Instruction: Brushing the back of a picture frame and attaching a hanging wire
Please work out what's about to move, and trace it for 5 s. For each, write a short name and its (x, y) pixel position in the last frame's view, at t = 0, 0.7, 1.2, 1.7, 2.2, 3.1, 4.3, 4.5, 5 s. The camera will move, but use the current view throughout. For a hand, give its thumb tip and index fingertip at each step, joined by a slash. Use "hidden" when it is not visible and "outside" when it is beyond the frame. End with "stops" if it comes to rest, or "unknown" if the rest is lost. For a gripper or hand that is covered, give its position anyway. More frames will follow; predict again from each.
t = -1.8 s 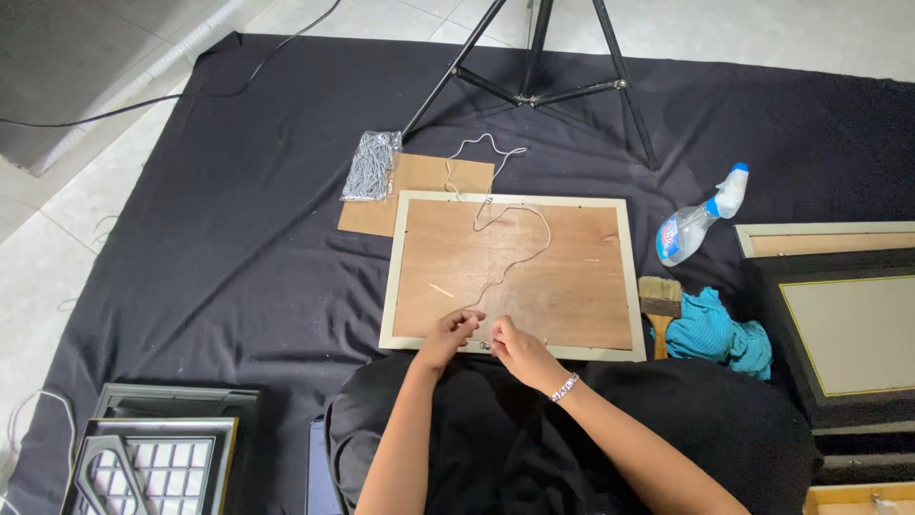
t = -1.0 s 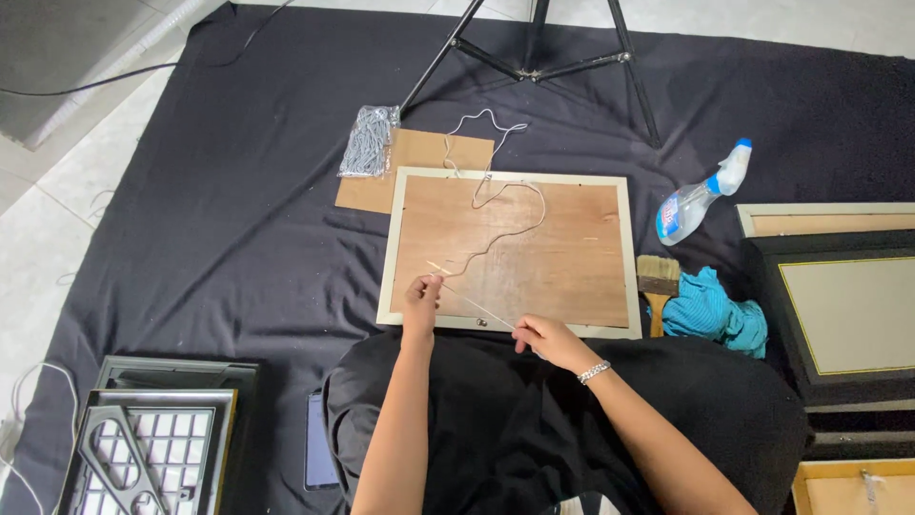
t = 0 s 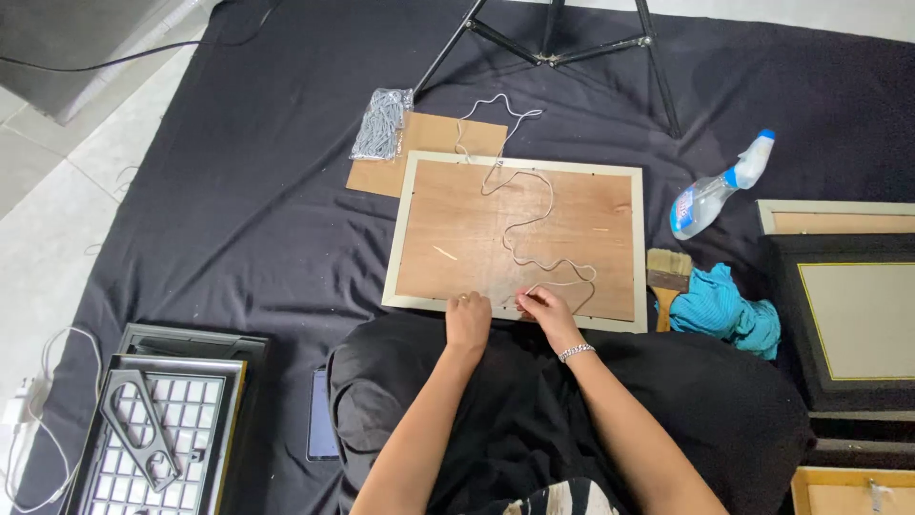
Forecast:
left hand: (477, 300)/(481, 308) (482, 319)/(475, 312) (483, 319)/(479, 314) (475, 299)/(477, 293) (483, 302)/(479, 297) (475, 303)/(471, 295) (496, 305)/(484, 298) (500, 310)/(488, 298) (482, 291)/(477, 288)
right hand: (516, 297)/(517, 292) (539, 301)/(547, 308) (501, 299)/(496, 297) (486, 292)/(481, 289) (497, 306)/(495, 299) (491, 310)/(492, 306) (554, 316)/(556, 312) (605, 300)/(606, 296) (645, 269)/(649, 268)

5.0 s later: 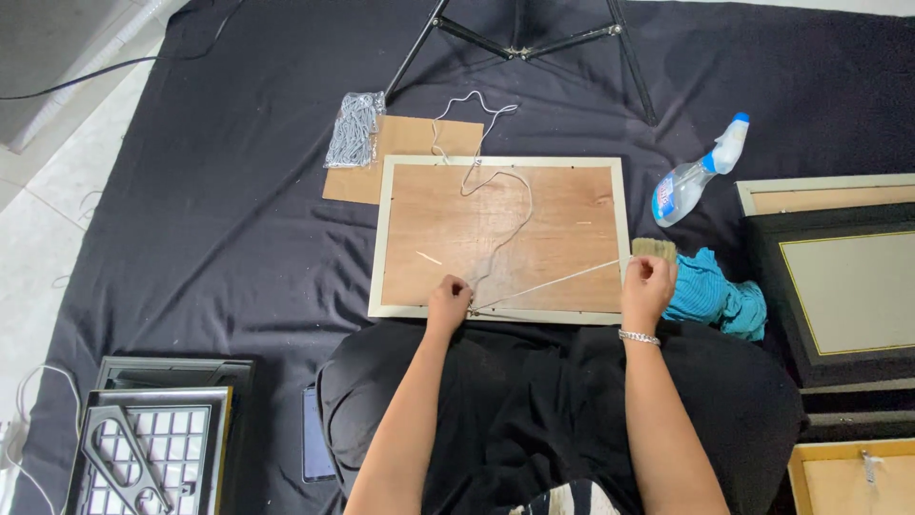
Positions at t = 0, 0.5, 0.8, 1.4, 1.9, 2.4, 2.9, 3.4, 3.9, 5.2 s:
white hanging cord: (529, 215) (510, 216) (511, 214) (505, 214) (495, 217) (489, 208) (492, 222) (483, 233) (470, 224) (459, 218)
left hand: (470, 293)/(465, 290) (456, 276)/(461, 274) (448, 271)/(457, 269) (456, 272)/(462, 270) (476, 285)/(478, 281) (474, 281)/(478, 279) (476, 282)/(483, 280) (477, 282)/(482, 281) (470, 281)/(471, 286) (455, 296)/(453, 292)
right hand: (633, 262)/(638, 260) (583, 272)/(593, 252) (493, 313)/(487, 301) (488, 310)/(491, 314) (478, 271)/(482, 273) (465, 238)/(470, 241) (506, 251)/(497, 248) (477, 274)/(487, 284) (465, 265)/(476, 267) (460, 298)/(460, 295)

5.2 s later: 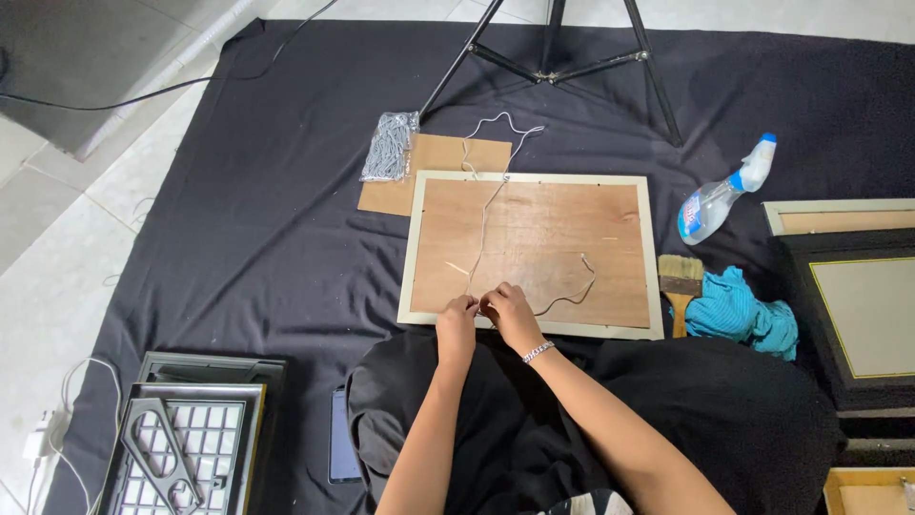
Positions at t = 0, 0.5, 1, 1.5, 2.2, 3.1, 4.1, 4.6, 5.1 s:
right hand: (484, 310)/(484, 307) (479, 319)/(477, 313) (474, 320)/(480, 311) (487, 325)/(492, 324) (536, 285)/(531, 269) (475, 325)/(484, 314) (478, 318)/(481, 315) (482, 313)/(485, 310) (484, 306)/(485, 305)

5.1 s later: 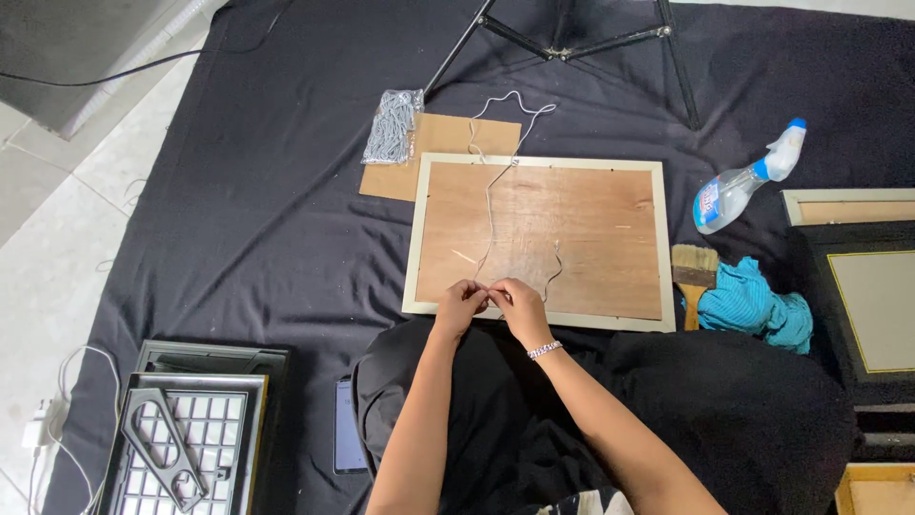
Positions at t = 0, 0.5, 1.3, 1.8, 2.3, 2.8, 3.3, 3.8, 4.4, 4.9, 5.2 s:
right hand: (490, 294)/(491, 293) (487, 290)/(491, 288) (486, 289)/(491, 282) (483, 301)/(480, 295) (477, 303)/(487, 303) (489, 303)/(493, 300) (518, 309)/(519, 307) (525, 284)/(515, 268) (491, 296)/(489, 293) (487, 297)/(492, 287) (482, 298)/(488, 295)

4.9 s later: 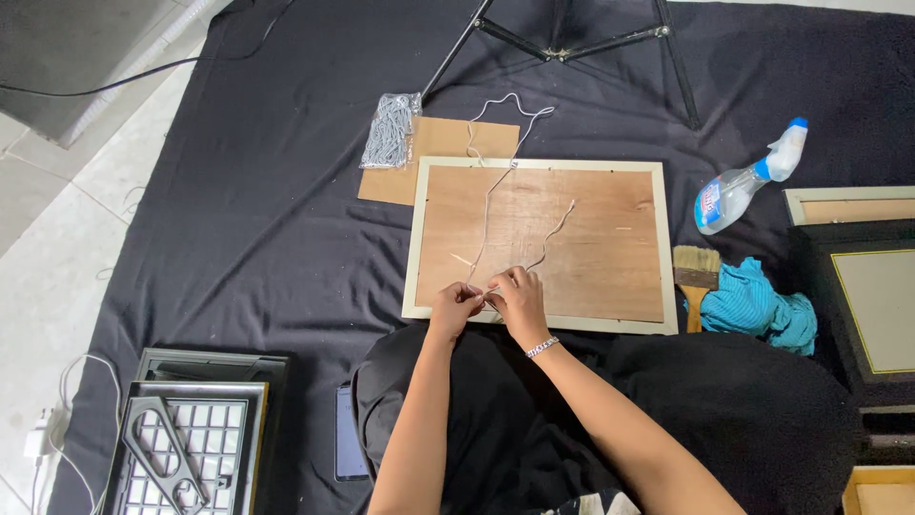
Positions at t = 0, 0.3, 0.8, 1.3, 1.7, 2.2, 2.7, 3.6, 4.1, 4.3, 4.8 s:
right hand: (486, 297)/(491, 287) (481, 298)/(486, 295) (473, 314)/(481, 304) (491, 305)/(494, 288) (494, 328)/(500, 323) (541, 278)/(540, 271) (491, 299)/(492, 294) (486, 300)/(486, 296) (488, 309)/(493, 301) (492, 307)/(496, 293) (490, 322)/(496, 326)

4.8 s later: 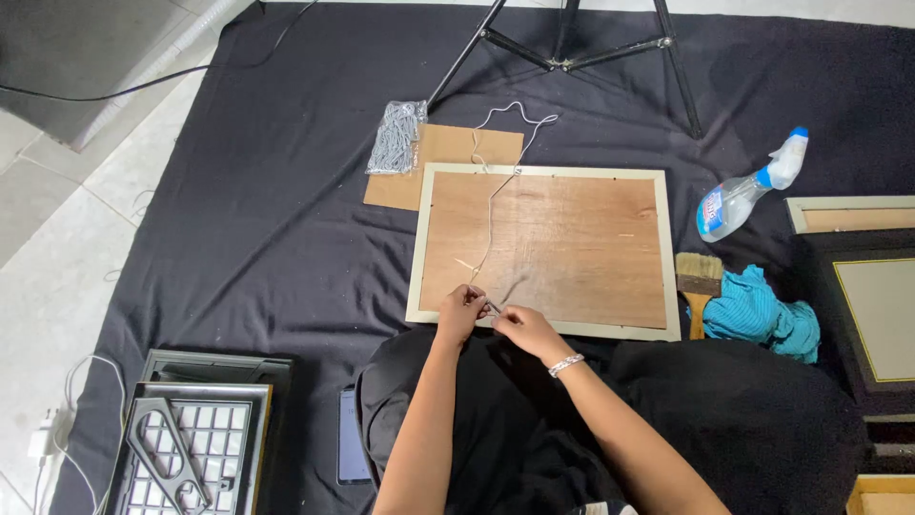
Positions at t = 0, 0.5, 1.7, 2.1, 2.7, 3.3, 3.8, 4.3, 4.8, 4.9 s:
right hand: (493, 325)/(498, 330) (546, 284)/(547, 286) (497, 303)/(495, 294) (495, 302)/(498, 298) (485, 320)/(497, 310) (498, 314)/(503, 313) (522, 323)/(527, 325) (519, 298)/(512, 287) (503, 303)/(498, 299) (501, 301)/(500, 298)

